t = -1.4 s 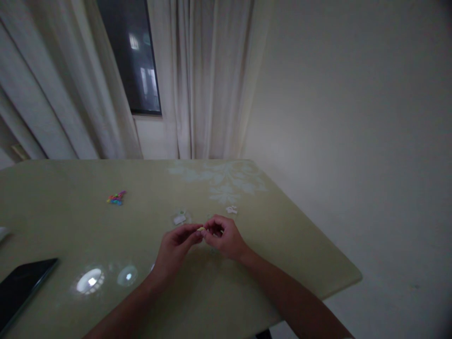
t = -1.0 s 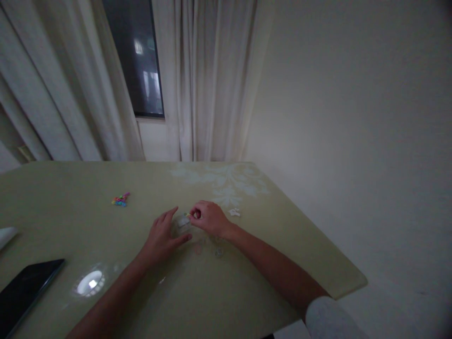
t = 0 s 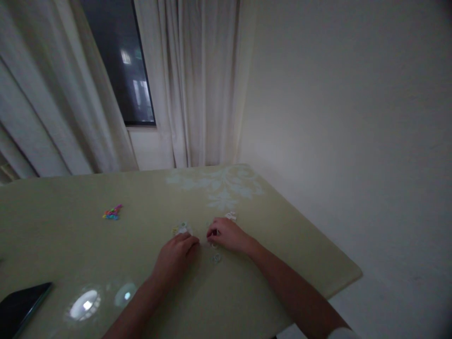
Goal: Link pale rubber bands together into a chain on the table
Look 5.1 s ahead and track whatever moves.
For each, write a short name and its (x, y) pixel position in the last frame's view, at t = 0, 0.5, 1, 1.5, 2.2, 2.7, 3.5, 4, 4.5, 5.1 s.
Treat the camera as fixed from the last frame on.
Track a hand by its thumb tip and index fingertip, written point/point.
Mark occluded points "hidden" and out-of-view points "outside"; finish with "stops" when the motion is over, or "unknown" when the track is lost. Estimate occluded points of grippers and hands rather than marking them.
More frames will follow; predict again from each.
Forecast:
bunch of pink rubber bands: hidden hidden (203, 237) (202, 233) (196, 235) (195, 239) (197, 243) (199, 247) (200, 248) (195, 243)
left hand: (193, 243)/(198, 247) (189, 250)/(192, 256) (185, 249)/(189, 256) (189, 240)/(191, 242) (193, 241)/(194, 235) (193, 240)/(194, 238) (195, 244)/(196, 246) (196, 248)/(199, 250) (196, 248)/(200, 250) (196, 243)/(194, 243)
right hand: (208, 239)/(206, 238) (206, 245)/(206, 243) (204, 236)/(204, 235) (202, 234)/(203, 233) (196, 237)/(197, 238) (200, 228)/(199, 228) (212, 234)/(210, 234) (209, 236)/(212, 235) (209, 227)/(210, 225) (194, 243)/(196, 242)

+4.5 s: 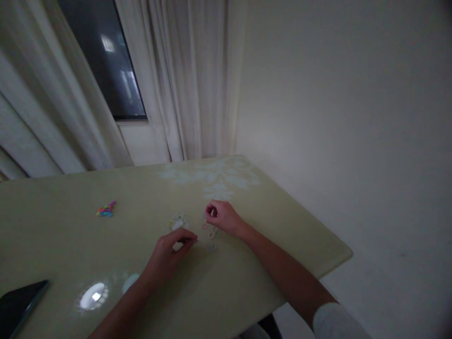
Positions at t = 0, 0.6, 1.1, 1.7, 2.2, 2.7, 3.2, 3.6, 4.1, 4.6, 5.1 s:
bunch of pink rubber bands: (196, 239) (191, 234) (172, 224) hidden hidden hidden hidden hidden hidden hidden hidden
left hand: (193, 239)/(196, 240) (191, 235)/(190, 235) (171, 222)/(172, 224) (169, 229)/(173, 234) (180, 226)/(187, 224) (200, 230)/(201, 229) (195, 232)/(194, 232) (193, 234)/(195, 233) (193, 234)/(193, 230) (193, 235)/(191, 237) (193, 235)/(192, 233)
right hand: (206, 218)/(207, 216) (190, 235)/(192, 233) (210, 233)/(208, 233) (210, 235)/(208, 235) (210, 238)/(211, 236) (198, 231)/(200, 227) (210, 216)/(212, 216) (207, 224)/(211, 223) (196, 234)/(197, 235) (211, 224)/(211, 224) (221, 226)/(221, 225)

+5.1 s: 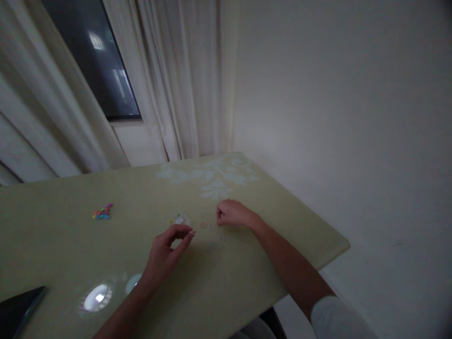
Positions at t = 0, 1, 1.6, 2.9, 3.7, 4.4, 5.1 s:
bunch of pale pink rubber bands: (194, 232) (201, 242) (199, 237) (176, 223) hidden hidden (174, 226)
left hand: (192, 234)/(191, 232) (197, 242)/(200, 243) (195, 239)/(196, 241) (173, 222)/(177, 224) (166, 226)/(179, 222) (185, 239)/(190, 242) (208, 242)/(212, 242)
right hand: (220, 223)/(219, 223) (222, 225)/(222, 224) (203, 238)/(202, 238) (195, 221)/(192, 223) (202, 221)/(200, 221) (214, 224)/(212, 226) (210, 226)/(210, 225)

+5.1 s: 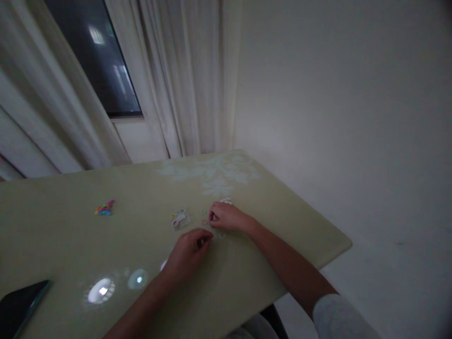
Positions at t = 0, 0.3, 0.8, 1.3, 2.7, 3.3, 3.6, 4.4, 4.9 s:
bunch of pale blue rubber bands: hidden hidden hidden (220, 232) (208, 212) (203, 212) stops
left hand: (209, 239)/(214, 240) (210, 239)/(214, 240) (212, 243)/(216, 241) (208, 238)/(212, 240) (210, 242)/(217, 241) (210, 244)/(212, 243) (209, 245)/(210, 247) (207, 242)/(210, 247) (202, 243)/(204, 243)
right hand: (212, 223)/(211, 222) (212, 221)/(211, 221) (214, 229)/(215, 226) (224, 233)/(221, 234) (209, 210)/(209, 208) (204, 209)/(204, 210) (205, 213)/(206, 211) (206, 216)/(207, 213) (206, 216)/(207, 214)

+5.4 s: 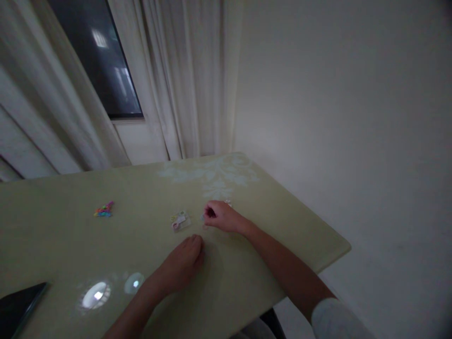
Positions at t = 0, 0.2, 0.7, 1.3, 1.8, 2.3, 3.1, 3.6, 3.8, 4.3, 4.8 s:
bunch of pale blue rubber bands: (204, 219) (204, 223) (198, 230) (196, 233) (199, 232) (202, 216) (182, 219) stops
pale orange rubber band: hidden hidden hidden hidden hidden hidden (185, 256) (185, 256) (184, 249) (182, 232) (191, 228)
left hand: (201, 250)/(202, 257) (199, 241)/(198, 247) (196, 233)/(196, 234) (196, 233)/(195, 233) (202, 233)/(200, 234) (179, 218)/(175, 215) (177, 227)/(173, 213) (177, 233)/(176, 234) (182, 253)/(183, 256) (182, 243)/(180, 248) (191, 229)/(189, 229)
right hand: (205, 220)/(207, 218) (203, 224)/(206, 222) (198, 230)/(202, 229) (196, 233)/(198, 228) (199, 240)/(202, 232) (199, 220)/(204, 218) (188, 218)/(184, 218) (198, 218)/(198, 218) (206, 225)/(206, 224) (200, 231)/(201, 230) (193, 229)/(195, 225)

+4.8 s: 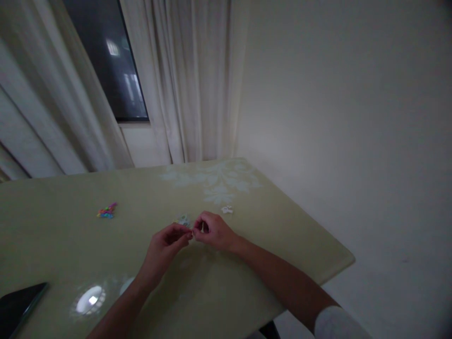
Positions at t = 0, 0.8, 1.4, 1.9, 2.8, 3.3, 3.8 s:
small clear plastic box: (184, 221) (184, 221) (184, 221) (184, 221) (184, 221) (183, 226) (200, 240)
clear plastic lid with white label: (227, 209) (227, 209) (227, 209) (227, 209) (227, 209) (225, 209) (215, 217)
bunch of pale blue rubber bands: (186, 221) (186, 221) (186, 221) (186, 221) (186, 221) (185, 225) (202, 240)
pale orange rubber band: (192, 234) (187, 228) (179, 227) (177, 230) hidden hidden hidden
left hand: (192, 234)/(189, 234) (186, 228)/(184, 226) (177, 225)/(179, 225) (172, 221)/(175, 216) (175, 227)/(177, 219) (181, 231)/(176, 216) (194, 246)/(190, 222)
right hand: (193, 234)/(196, 230) (190, 230)/(191, 225) (193, 228)/(191, 225) (193, 231)/(193, 229) (191, 237)/(187, 226) (215, 221)/(217, 196) (211, 230)/(207, 212)

